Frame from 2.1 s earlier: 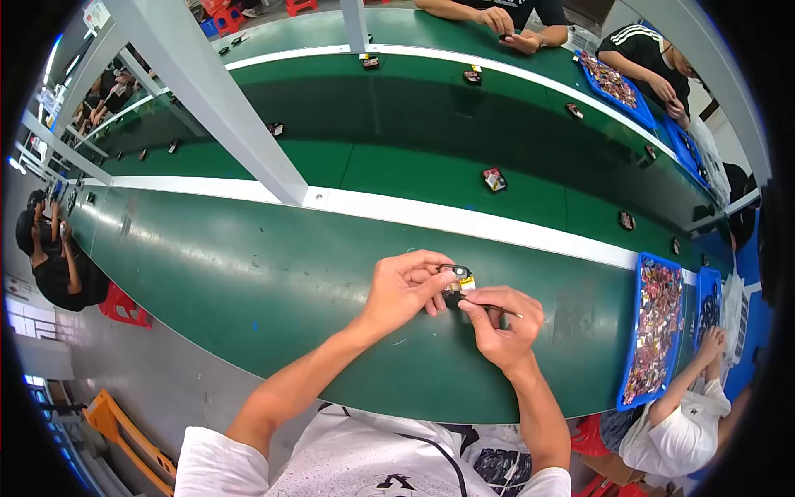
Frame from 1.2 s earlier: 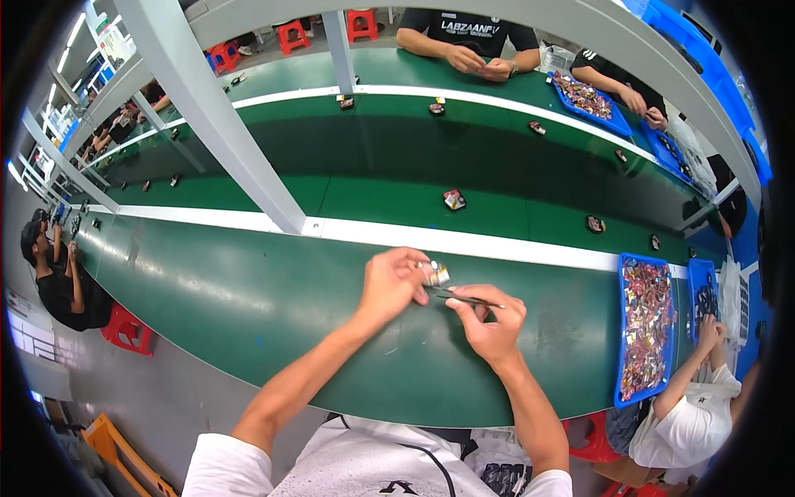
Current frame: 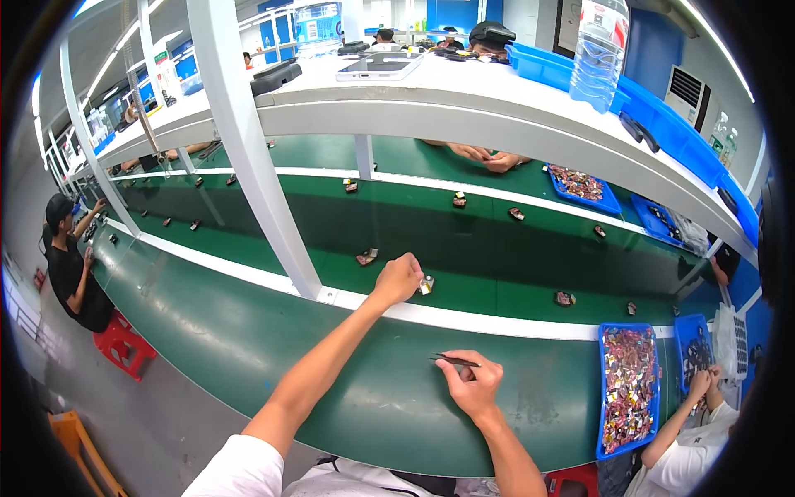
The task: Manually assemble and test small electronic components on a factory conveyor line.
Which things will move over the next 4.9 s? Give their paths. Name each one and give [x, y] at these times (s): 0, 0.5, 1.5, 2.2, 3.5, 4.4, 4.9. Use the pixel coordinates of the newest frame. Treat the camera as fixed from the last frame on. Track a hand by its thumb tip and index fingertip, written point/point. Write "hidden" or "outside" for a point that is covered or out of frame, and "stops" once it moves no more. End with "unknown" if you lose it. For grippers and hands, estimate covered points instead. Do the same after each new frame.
black tweezers: [455, 360] [465, 352] [465, 356] [471, 359] [465, 366] stops
small black electronic module: [425, 285] [423, 341] [430, 344] stops
left hand: [420, 277]/[417, 274] [420, 339]/[424, 336] [425, 345]/[430, 340] [427, 348]/[434, 349] [425, 347]/[432, 346] [425, 348]/[431, 346] [430, 357]/[435, 347]

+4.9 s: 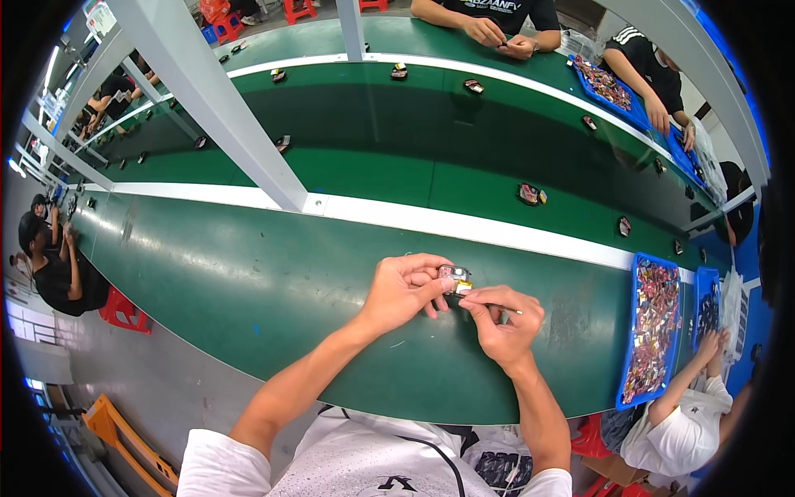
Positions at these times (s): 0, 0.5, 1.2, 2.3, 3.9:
black tweezers: [493, 306] [486, 309] [479, 292] [506, 278] [493, 286]
small black electronic module: [456, 282] [450, 291] [393, 143] [299, 155] [299, 155]
small black electronic module: [530, 195] [530, 195] [530, 195] [460, 279] [459, 285]
left hand: [448, 282]/[453, 267] [449, 280]/[450, 270] [385, 140]/[379, 136] [443, 259]/[441, 255] [447, 274]/[455, 264]
right hand: [466, 298]/[472, 298] [464, 299]/[466, 300] [464, 287]/[474, 286] [486, 279]/[495, 273] [473, 288]/[481, 284]

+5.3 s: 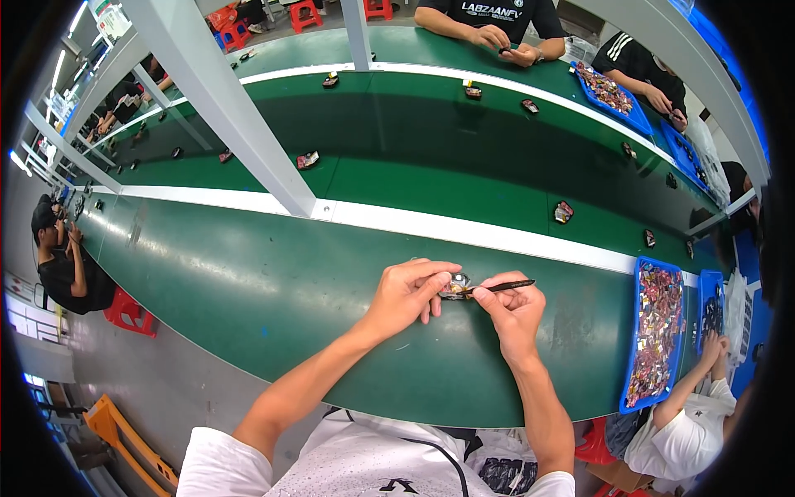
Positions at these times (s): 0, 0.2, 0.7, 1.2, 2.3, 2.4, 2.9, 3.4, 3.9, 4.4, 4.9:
black tweezers: [499, 287] [498, 292] [496, 297] [494, 297] [485, 302] [485, 305] [482, 311] [492, 290] [479, 296] stops
small black electronic module: [456, 286] [456, 285] [459, 283] [459, 282] [451, 284] [451, 285] [455, 292] [412, 179] [294, 168] stops
small black electronic module: [563, 212] [563, 212] [563, 212] [563, 212] [563, 212] [563, 212] [563, 212] [563, 212] [563, 212] [500, 214] [479, 205]
left hand: [445, 274]/[457, 268] [443, 273]/[455, 268] [443, 273]/[454, 269] [443, 275]/[452, 268] [441, 275]/[450, 270] [442, 275]/[450, 271] [447, 286]/[449, 274] [389, 171]/[386, 165] [492, 182]/[500, 174] [471, 195]/[475, 189] [457, 191]/[437, 189]
right hand: [477, 291]/[484, 284] [474, 293]/[482, 288] [471, 295]/[479, 291] [470, 295]/[478, 291] [466, 300]/[473, 296] [465, 300]/[471, 297] [461, 303]/[464, 304] [471, 287]/[479, 281] [465, 294]/[474, 291] stops

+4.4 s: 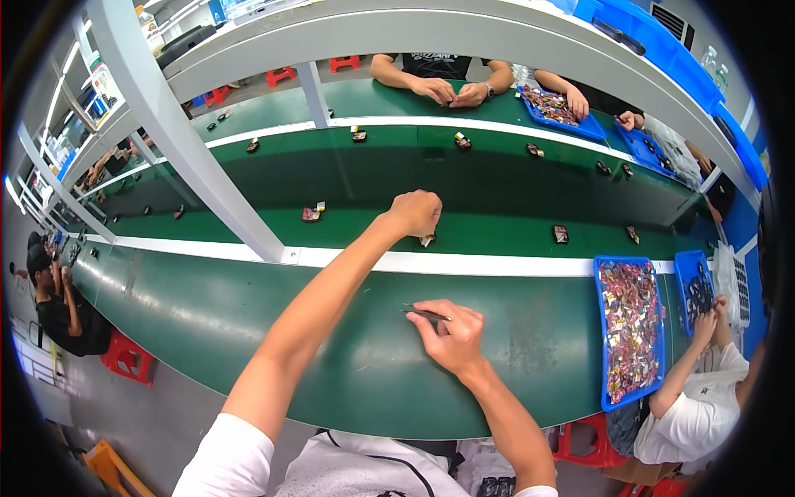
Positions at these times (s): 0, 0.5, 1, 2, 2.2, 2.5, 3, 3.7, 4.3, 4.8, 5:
black tweezers: [427, 314] [427, 315] [427, 315] [444, 308] [444, 312] [443, 314] [442, 313] [444, 309] [445, 319] stops
small black electronic module: [427, 237] [410, 232] [403, 232] [380, 309] [385, 310] [388, 311] [392, 312] [394, 312] [398, 312] [395, 305] [395, 305]
left hand: [424, 229]/[428, 223] [411, 227]/[393, 228] [407, 225]/[386, 232] [393, 301]/[393, 297] [398, 306]/[399, 301] [401, 306]/[401, 303] [402, 309]/[402, 305] [402, 312]/[401, 303] [398, 307]/[404, 306] [394, 302]/[399, 300] [393, 302]/[398, 299]

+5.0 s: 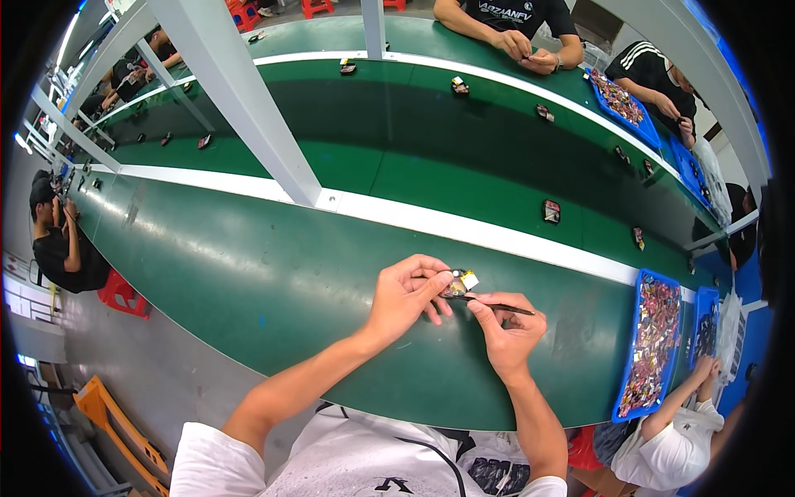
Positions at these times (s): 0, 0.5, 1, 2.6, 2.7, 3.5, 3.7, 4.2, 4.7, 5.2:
black tweezers: [497, 306] [496, 304] [494, 304] [478, 311] [479, 312] [490, 294] [485, 297] [479, 300] [500, 291] [501, 301]
small black electronic module: [458, 283] [457, 283] [454, 289] [452, 296] [453, 297] [407, 158] [383, 159] stops
small black electronic module: [551, 211] [551, 211] [551, 211] [551, 211] [551, 211] [551, 211] [551, 211] [512, 211] [493, 281] [471, 286]
left hand: [446, 274]/[449, 270] [446, 274]/[448, 269] [444, 278]/[448, 273] [449, 286]/[441, 279] [448, 286]/[440, 279] [399, 144]/[383, 139] [453, 155]/[452, 153] [473, 184]/[471, 179] [447, 239]/[446, 236] [457, 272]/[460, 265]
right hand: [473, 300]/[482, 297] [474, 298]/[482, 295] [470, 301]/[479, 296] [460, 307]/[463, 308] [460, 307]/[463, 307] [474, 289]/[484, 286] [471, 293]/[481, 291] [467, 297]/[477, 294] [478, 291]/[486, 288] [483, 295]/[493, 292]

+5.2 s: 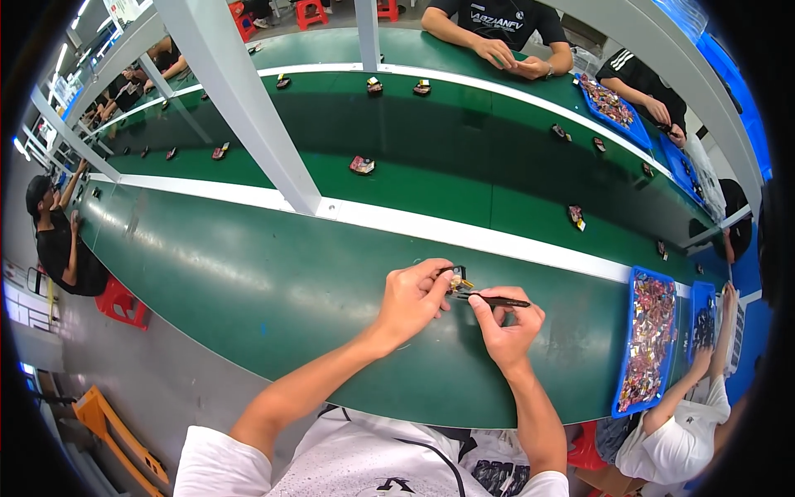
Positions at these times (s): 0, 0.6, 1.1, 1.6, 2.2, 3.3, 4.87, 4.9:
small black electronic module: [457, 281] [460, 282] [464, 282] [461, 276] [470, 282] [476, 289] stops
left hand: [449, 274]/[452, 268] [453, 278]/[455, 270] [454, 280]/[459, 269] [449, 273]/[452, 262] [456, 280]/[461, 270] [461, 281]/[469, 276] stops

